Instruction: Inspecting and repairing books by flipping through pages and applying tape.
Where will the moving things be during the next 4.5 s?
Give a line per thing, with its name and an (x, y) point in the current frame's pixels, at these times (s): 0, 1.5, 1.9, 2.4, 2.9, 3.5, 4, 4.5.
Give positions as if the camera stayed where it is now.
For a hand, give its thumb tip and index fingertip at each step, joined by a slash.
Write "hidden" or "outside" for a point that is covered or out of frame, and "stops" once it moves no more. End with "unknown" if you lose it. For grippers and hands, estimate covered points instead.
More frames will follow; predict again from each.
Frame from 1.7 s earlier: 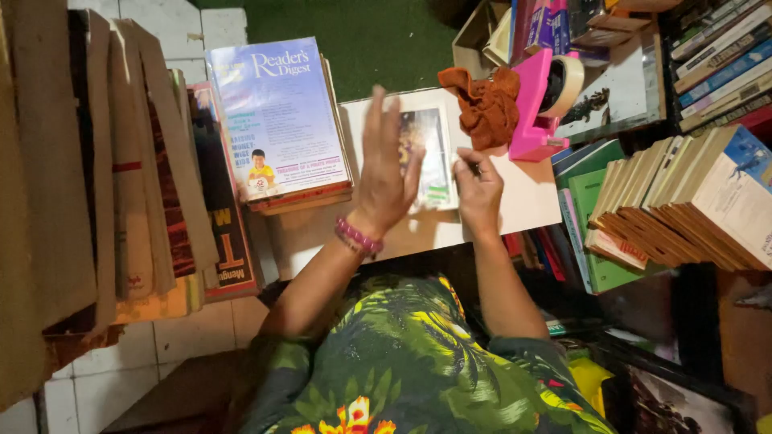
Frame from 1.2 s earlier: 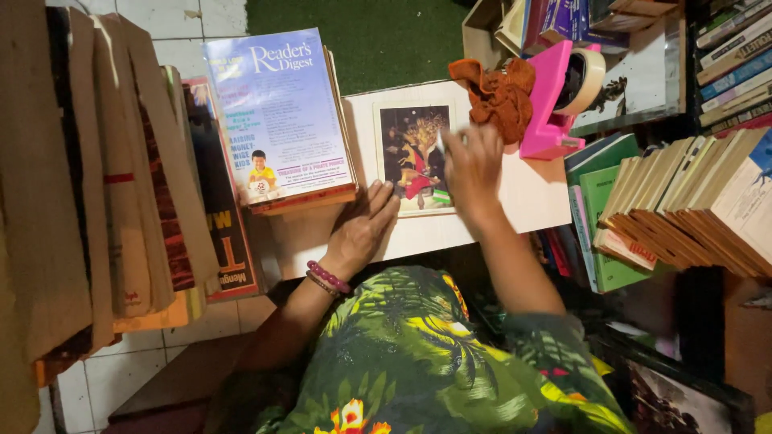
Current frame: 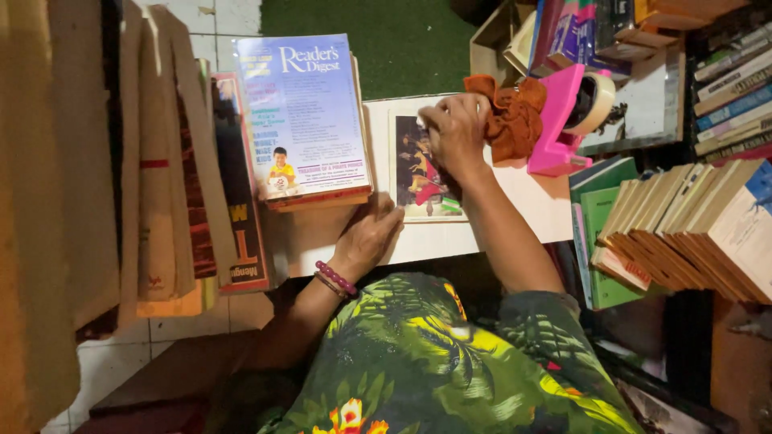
small crumpled white wad: (421, 122) hidden (405, 156) (441, 170) (446, 166) (453, 161) (461, 213) (477, 197)
left hand: (400, 228)/(402, 217) (403, 222)/(394, 221) (400, 224)/(396, 222) (401, 226)/(395, 221) (384, 221)/(387, 202) (402, 226)/(404, 208) (400, 224)/(401, 206) (396, 224)/(394, 206)
right hand: (430, 120)/(425, 117) (401, 142)/(400, 140) (422, 167)/(422, 164) (453, 174)/(454, 170) (400, 217)/(404, 218) (458, 163)/(457, 162) (468, 214)/(464, 210) (463, 195)/(469, 178)

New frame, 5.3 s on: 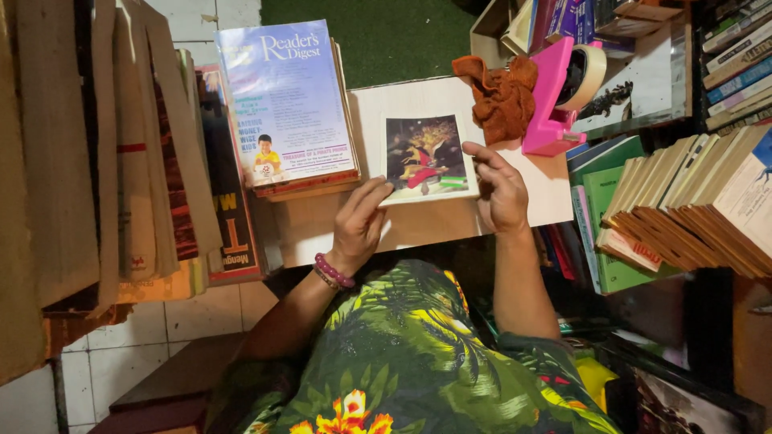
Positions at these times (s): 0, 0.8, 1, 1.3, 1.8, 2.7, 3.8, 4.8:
small Reader's Digest with dark painting on back cover: (425, 156) (469, 144) (466, 148) (438, 131) (443, 159) (425, 138) (450, 148) (466, 138)
rust-orange cloth: (501, 98) (501, 98) (501, 98) (501, 98) (501, 98) (488, 90) (498, 83) (465, 180)
left hand: (385, 203)/(392, 189) (424, 213)/(429, 190) (427, 217)/(434, 196) (430, 212)/(408, 165) (418, 184)/(418, 145) (418, 153)/(422, 124) (435, 174)/(444, 148) (426, 174)/(436, 154)
right hand: (479, 169)/(469, 143) (504, 143)/(501, 170) (498, 147)/(493, 167) (480, 149)/(475, 163) (455, 155)/(516, 106) (497, 107)/(503, 87) (500, 76)/(492, 62) (454, 180)/(453, 161)

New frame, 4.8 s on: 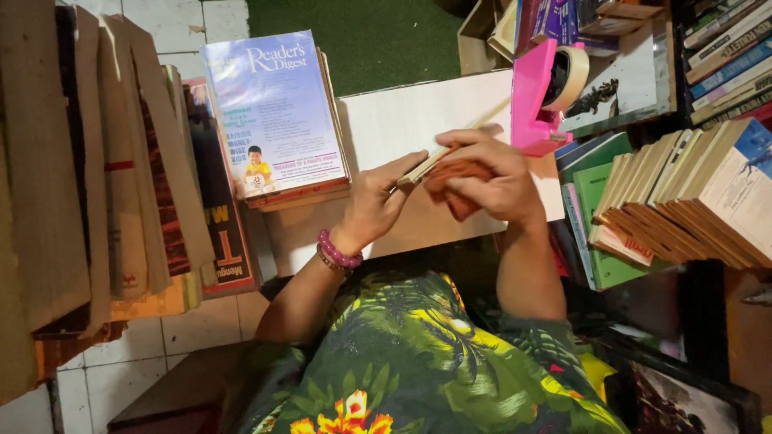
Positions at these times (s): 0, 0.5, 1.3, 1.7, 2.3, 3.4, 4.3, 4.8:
small Reader's Digest with dark painting on back cover: (456, 141) (441, 134) (441, 143) (438, 144) (433, 147) (441, 157) (418, 170) (403, 166)
rust-orange cloth: (456, 183) (432, 155) (447, 130) (445, 134) (439, 150) (484, 124) (502, 82) (478, 104)
left hand: (417, 179)/(427, 158) (416, 178)/(420, 169) (409, 175)/(423, 155) (410, 180)/(421, 164) (406, 180)/(419, 165) (427, 174)/(434, 157) (391, 139)/(401, 121) (380, 130)/(368, 83)
right hand: (446, 183)/(444, 164) (407, 178)/(410, 159) (431, 145)/(427, 152) (427, 155)/(423, 156) (429, 148)/(425, 155) (473, 128)/(464, 119) (503, 61)/(513, 47) (527, 132)/(533, 114)

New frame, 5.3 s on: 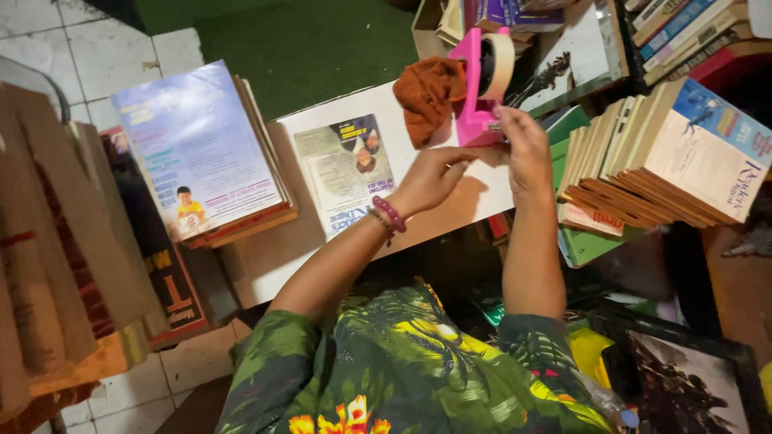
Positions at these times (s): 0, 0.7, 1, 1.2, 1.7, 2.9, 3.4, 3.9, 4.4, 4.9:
strip of clear tape: hidden (502, 160) (499, 191) (502, 199) (480, 202) (390, 159) stops
left hand: (465, 166)/(476, 159) (497, 138)/(510, 135) (489, 135)/(506, 139) (489, 120)/(509, 136) (487, 143)/(489, 142) (378, 109)/(382, 100) stops
right hand: (506, 111)/(500, 108) (504, 174)/(500, 182) (506, 246)/(501, 251) (504, 256)/(498, 259) (478, 253)/(475, 251) (401, 210)/(412, 203) stops

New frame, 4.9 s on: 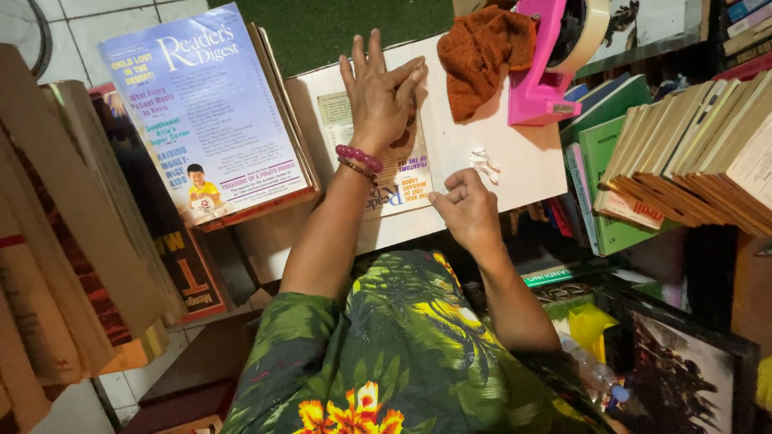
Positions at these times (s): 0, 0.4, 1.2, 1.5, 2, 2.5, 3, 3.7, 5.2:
small Reader's Digest with dark painting on back cover: (379, 149) (380, 151) (380, 152) (382, 153) (379, 146) (379, 145) (383, 144) (378, 147) (395, 152)
left hand: (419, 71)/(421, 62) (420, 73)/(419, 64) (423, 72)/(418, 59) (410, 71)/(361, 14) (424, 129)/(393, 68) (439, 206)/(422, 116) (439, 208)/(408, 122) (407, 160)/(344, 111) (389, 174)/(345, 126)
right hand: (435, 197)/(449, 189) (434, 197)/(450, 190) (436, 196)/(452, 190) (435, 198)/(455, 191) (439, 192)/(460, 200) (443, 142)/(449, 131) (389, 86)/(380, 69) (439, 163)/(440, 142) (429, 79)/(411, 75)

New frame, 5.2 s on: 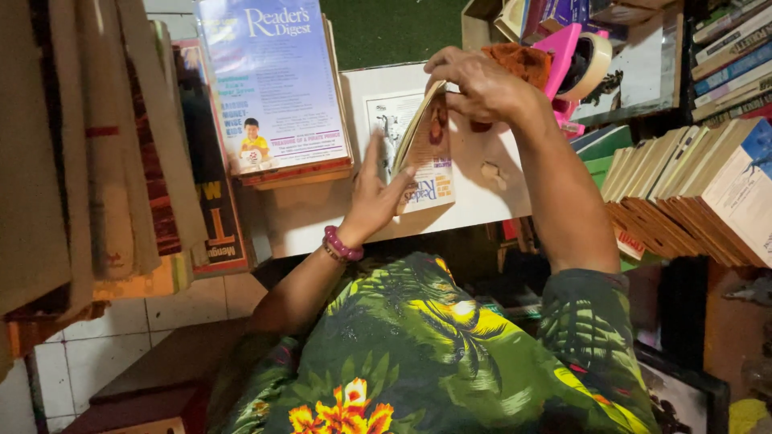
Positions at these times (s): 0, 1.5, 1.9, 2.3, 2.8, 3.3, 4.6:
small Reader's Digest with dark painting on back cover: (420, 149) (410, 145) (415, 148) (423, 150) (469, 129) (438, 196) (435, 165)
left hand: (413, 166)/(378, 124) (383, 177)/(380, 148) (385, 177)/(385, 152) (385, 181)/(391, 158) (410, 148)/(425, 130) (382, 198)/(404, 188) (385, 194)/(360, 163)
right hand: (452, 99)/(438, 93) (448, 102)/(434, 96) (457, 99)/(437, 100) (489, 129)/(480, 111) (531, 136)/(542, 127) (475, 184)/(480, 176) (473, 169)/(481, 168)

